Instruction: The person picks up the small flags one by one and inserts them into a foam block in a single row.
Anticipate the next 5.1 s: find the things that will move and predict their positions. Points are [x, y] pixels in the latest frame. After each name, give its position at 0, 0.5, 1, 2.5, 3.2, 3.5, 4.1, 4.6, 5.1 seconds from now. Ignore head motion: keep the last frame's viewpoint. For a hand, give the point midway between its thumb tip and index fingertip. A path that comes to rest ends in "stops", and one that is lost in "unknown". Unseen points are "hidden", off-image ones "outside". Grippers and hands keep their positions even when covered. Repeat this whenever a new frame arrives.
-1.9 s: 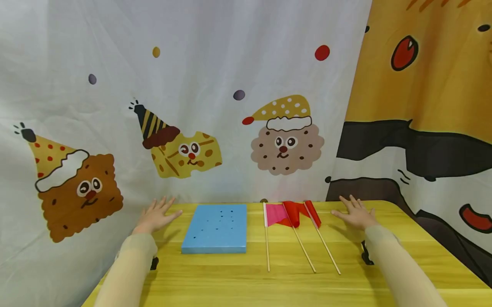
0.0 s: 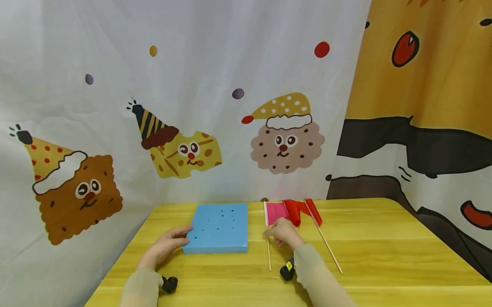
pink flag on a wooden stick: [269, 221] [269, 220] [271, 219] [267, 195] [240, 183] [229, 181] [222, 173] [219, 173] [214, 173]
right hand: [270, 237] [272, 239] [273, 235] [267, 208] [239, 200] [228, 198] [217, 190] [212, 188] [209, 189]

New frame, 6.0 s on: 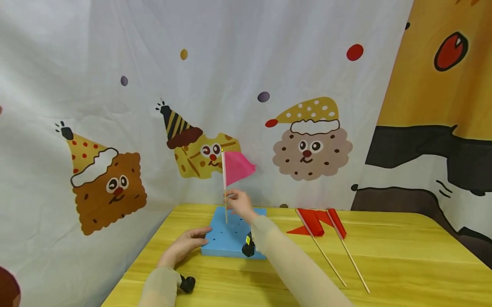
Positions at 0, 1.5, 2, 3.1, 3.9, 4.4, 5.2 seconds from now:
red flag on a wooden stick: [310, 230] [310, 230] [310, 230] [312, 231] [313, 230] [314, 227] [315, 207]
right hand: [225, 198] [298, 204] [320, 233] [326, 257] [319, 244] [318, 238] [320, 221]

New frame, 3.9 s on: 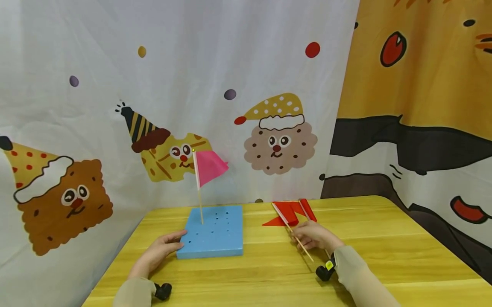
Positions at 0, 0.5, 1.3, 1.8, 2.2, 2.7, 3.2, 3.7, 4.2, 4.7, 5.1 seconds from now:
red flag on a wooden stick: [286, 222] [286, 219] [286, 200] [281, 184] [272, 185] [255, 179] [229, 173] [221, 173] [218, 173] [215, 175] [215, 176]
right hand: [292, 234] [291, 229] [291, 212] [286, 200] [273, 205] [253, 200] [227, 195] [218, 192] [215, 191] stops

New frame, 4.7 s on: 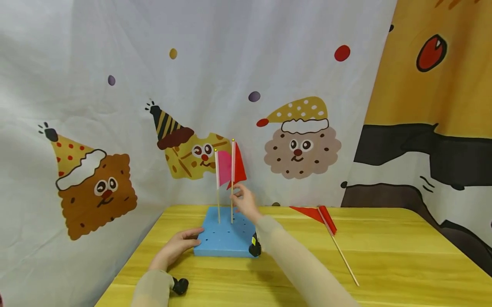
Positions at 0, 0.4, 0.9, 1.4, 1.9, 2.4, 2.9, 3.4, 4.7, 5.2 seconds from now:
right hand: [231, 193] [231, 194] [231, 198] [232, 198] [272, 198] [320, 211] [341, 224] [339, 240] [335, 244] [330, 238]

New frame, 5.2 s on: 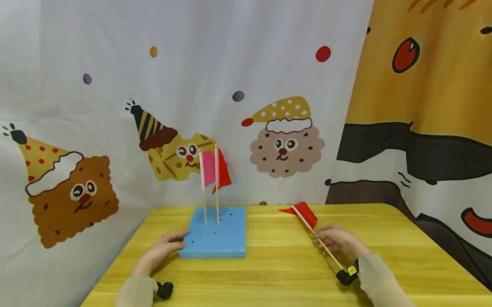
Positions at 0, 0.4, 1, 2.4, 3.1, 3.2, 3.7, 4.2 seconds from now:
red flag on a wooden stick: [309, 223] [308, 213] [307, 203] [291, 184] [259, 170] [255, 169] [242, 170] [236, 173]
right hand: [315, 235] [314, 226] [313, 220] [292, 201] [256, 187] [251, 185] [239, 186] [233, 188]

